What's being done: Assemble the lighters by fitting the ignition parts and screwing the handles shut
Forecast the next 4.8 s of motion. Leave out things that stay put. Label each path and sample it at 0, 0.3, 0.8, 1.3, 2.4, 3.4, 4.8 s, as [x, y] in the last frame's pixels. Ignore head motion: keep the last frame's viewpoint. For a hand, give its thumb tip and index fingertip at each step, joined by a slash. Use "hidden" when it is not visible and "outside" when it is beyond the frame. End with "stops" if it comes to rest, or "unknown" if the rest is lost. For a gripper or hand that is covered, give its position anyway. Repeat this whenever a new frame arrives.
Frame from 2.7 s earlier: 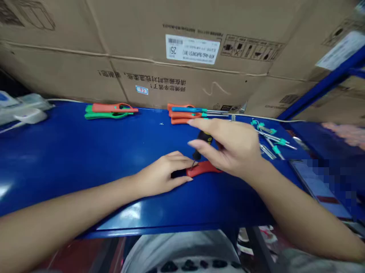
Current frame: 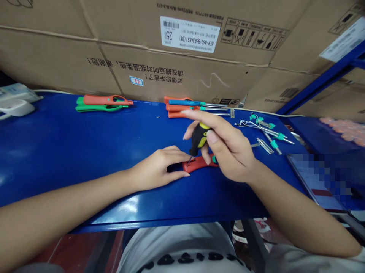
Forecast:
black and yellow screwdriver: [198, 140] [196, 145] [199, 143] [199, 145] [195, 146] [240, 134] hidden
assembled red-orange lighter: [209, 161] [205, 161] [205, 162] [201, 163] [200, 164] [198, 153] [198, 102]
left hand: [189, 176]/[196, 163] [189, 176]/[193, 167] [188, 176]/[196, 164] [190, 175]/[193, 167] [189, 174]/[192, 169] [176, 158]/[176, 155] [185, 108]/[189, 98]
right hand: [209, 137]/[183, 123] [204, 147]/[182, 130] [200, 143]/[188, 134] [194, 148]/[186, 132] [198, 147]/[182, 144] [241, 140]/[239, 134] [230, 136]/[229, 131]

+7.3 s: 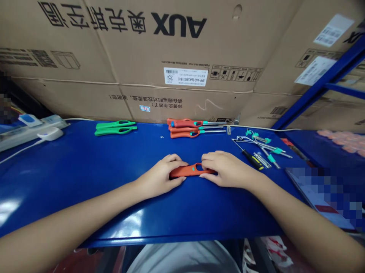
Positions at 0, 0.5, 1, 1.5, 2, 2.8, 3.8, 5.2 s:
orange handle base half: [190, 173] [191, 169] [190, 165] [196, 173] [197, 175] [195, 172] [195, 171] [191, 167]
orange handle cover half: [190, 169] [192, 161] [199, 153] [202, 153] [196, 160] [191, 156] stops
metal nozzle tube with teal collar and wires: hidden hidden hidden hidden hidden [258, 139] [262, 129] [209, 161]
left hand: [185, 178]/[191, 167] [185, 177]/[188, 154] [180, 173]/[187, 151] [186, 182]/[191, 158] [187, 182]/[195, 171] [185, 178]/[191, 169] [185, 176]/[191, 169] [182, 168]/[187, 160]
right hand: [202, 175]/[208, 175] [208, 159]/[206, 162] [217, 151]/[214, 152] [214, 151]/[213, 155] [202, 158]/[202, 156] [258, 145]/[257, 143] [261, 133]/[259, 130] [205, 163]/[206, 163]

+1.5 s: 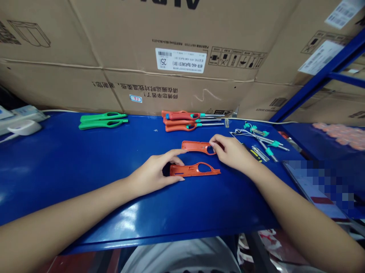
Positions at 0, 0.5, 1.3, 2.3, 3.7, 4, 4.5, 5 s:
orange handle base half: [193, 171] [195, 171] [192, 168] [192, 167] [188, 164] stops
orange handle cover half: [200, 147] [193, 155] [187, 151] stops
metal nozzle tube with teal collar and wires: hidden hidden [256, 132] [261, 122] [207, 156] [210, 156] [212, 158] [213, 161]
left hand: [182, 179]/[188, 153] [183, 179]/[192, 166] [181, 174]/[187, 165] [181, 173]/[187, 164] [177, 164]/[183, 155] [176, 162]/[183, 153] [176, 163]/[184, 159] [181, 169]/[185, 162]
right hand: [212, 145]/[211, 149] [199, 152]/[199, 150] [256, 138]/[255, 136] [260, 126]/[257, 123] [202, 157]/[203, 158] [204, 158]/[203, 158] [204, 162]/[206, 164] [203, 164]/[220, 165]

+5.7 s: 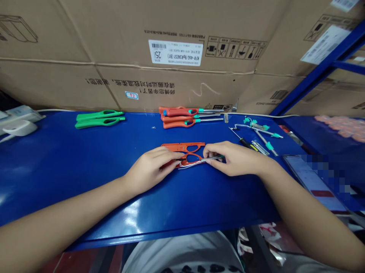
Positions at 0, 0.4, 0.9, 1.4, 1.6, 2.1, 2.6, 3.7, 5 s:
orange handle base half: [185, 162] [185, 162] [185, 162] [185, 162] [185, 162] [185, 165] [182, 173] [186, 173] [186, 170]
metal nozzle tube with teal collar and wires: [213, 158] [214, 156] [215, 155] [216, 157] [217, 156] [214, 161] [214, 161] [215, 164] [212, 168]
left hand: [179, 164]/[185, 158] [179, 163]/[185, 157] [179, 164]/[187, 158] [179, 164]/[187, 159] [179, 162]/[186, 159] [180, 164]/[189, 160] [180, 167]/[189, 163] [183, 178]/[191, 165] [181, 175]/[192, 173]
right hand: [208, 162]/[208, 163] [209, 157]/[208, 160] [211, 156]/[210, 160] [209, 157]/[210, 162] [209, 156]/[209, 161] [206, 164]/[210, 166] [199, 165]/[197, 162] [196, 166]/[194, 172] [202, 173]/[200, 176]

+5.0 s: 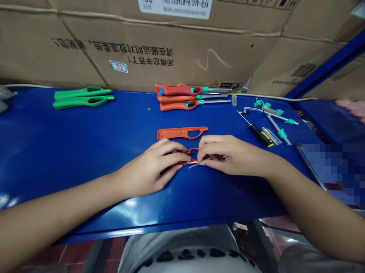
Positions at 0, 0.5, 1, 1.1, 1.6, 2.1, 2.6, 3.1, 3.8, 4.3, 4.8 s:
metal nozzle tube with teal collar and wires: [217, 158] [212, 158] [212, 156] [212, 156] [212, 155] [213, 155] [214, 155] [215, 154] [221, 157] [235, 158] [235, 158]
right hand: [205, 163]/[201, 167] [201, 162]/[208, 164] [203, 158]/[201, 164] [204, 158]/[201, 164] [202, 158]/[203, 161] [201, 159]/[203, 161] [205, 158]/[203, 161] [206, 155]/[204, 157] [206, 141]/[205, 141] [261, 110]/[256, 104] [250, 107]/[247, 106]

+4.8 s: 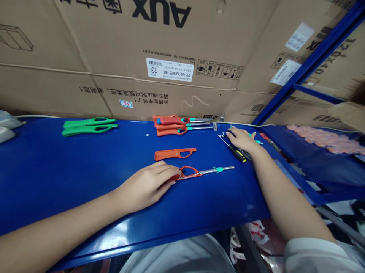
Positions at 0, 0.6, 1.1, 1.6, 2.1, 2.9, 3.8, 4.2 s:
teal trigger with igniter: hidden hidden [220, 131] [211, 136] [207, 148] [187, 170] [184, 172] [184, 173]
right hand: [227, 132]/[226, 131] [223, 133]/[220, 133] [224, 129]/[217, 128] [211, 141]/[207, 136] [205, 151]/[203, 145] [194, 172]/[195, 174] [192, 174]/[194, 179] [193, 174]/[193, 180]

